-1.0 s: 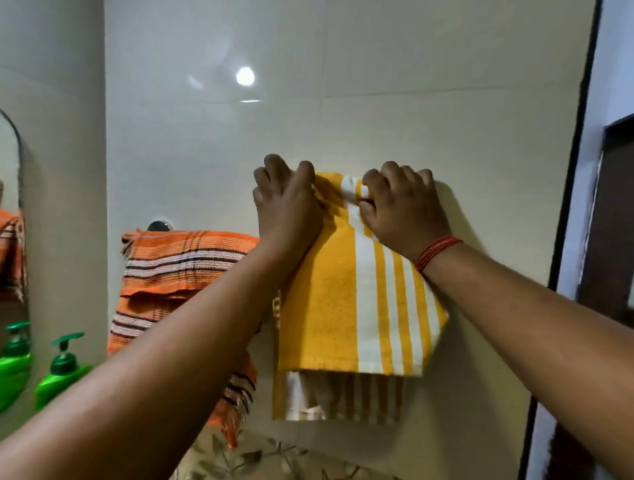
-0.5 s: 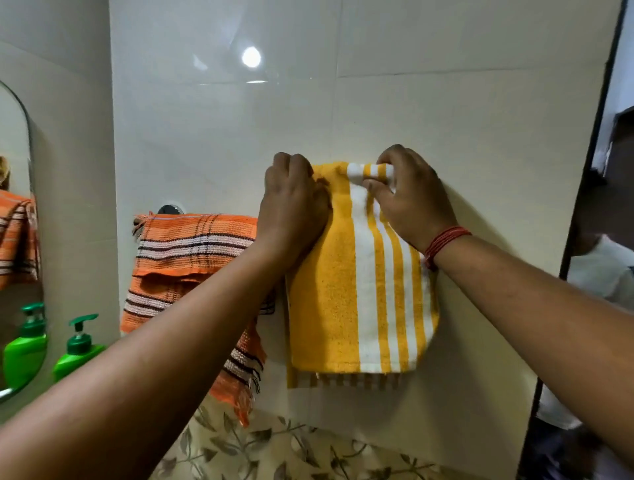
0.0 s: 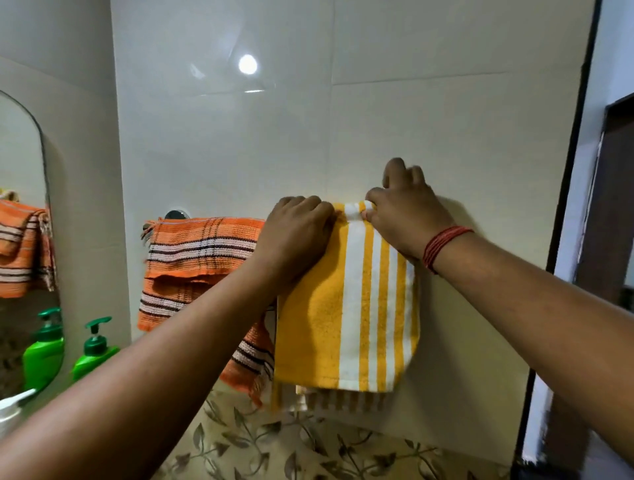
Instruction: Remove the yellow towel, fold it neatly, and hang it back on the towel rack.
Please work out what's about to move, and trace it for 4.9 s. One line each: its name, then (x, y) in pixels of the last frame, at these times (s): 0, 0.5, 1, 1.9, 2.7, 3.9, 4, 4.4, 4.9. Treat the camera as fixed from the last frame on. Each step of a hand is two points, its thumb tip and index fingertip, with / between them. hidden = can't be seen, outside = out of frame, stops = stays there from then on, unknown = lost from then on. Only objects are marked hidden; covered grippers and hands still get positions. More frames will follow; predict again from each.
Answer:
yellow and white striped towel: (347, 302) (347, 311) (332, 309) (337, 302) (333, 309) (358, 298) (360, 297) (354, 302) (354, 302)
left hand: (331, 214)/(325, 215) (349, 232)/(338, 236) (340, 214)/(331, 230) (336, 221)/(327, 236) (347, 225)/(328, 234) unknown
right hand: (369, 206)/(375, 200) (348, 209)/(350, 220) (344, 270)/(336, 262) (351, 346)/(354, 326) (376, 349)/(377, 339) unknown

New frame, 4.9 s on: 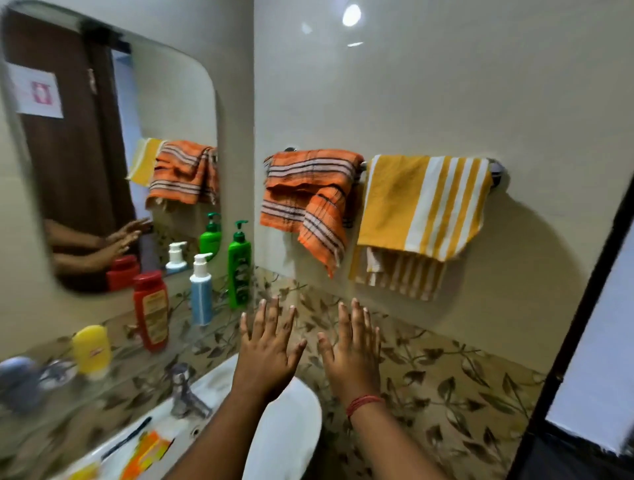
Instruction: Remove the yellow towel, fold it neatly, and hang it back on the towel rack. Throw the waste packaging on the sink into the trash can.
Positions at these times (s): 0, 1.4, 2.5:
small white and orange soap carton: (84, 472) (84, 472) outside
orange and clear plastic wrapper: (142, 450) (142, 450) outside
left hand: (301, 339)/(290, 307) outside outside
right hand: (322, 334)/(342, 304) (149, 451)/(170, 458) outside

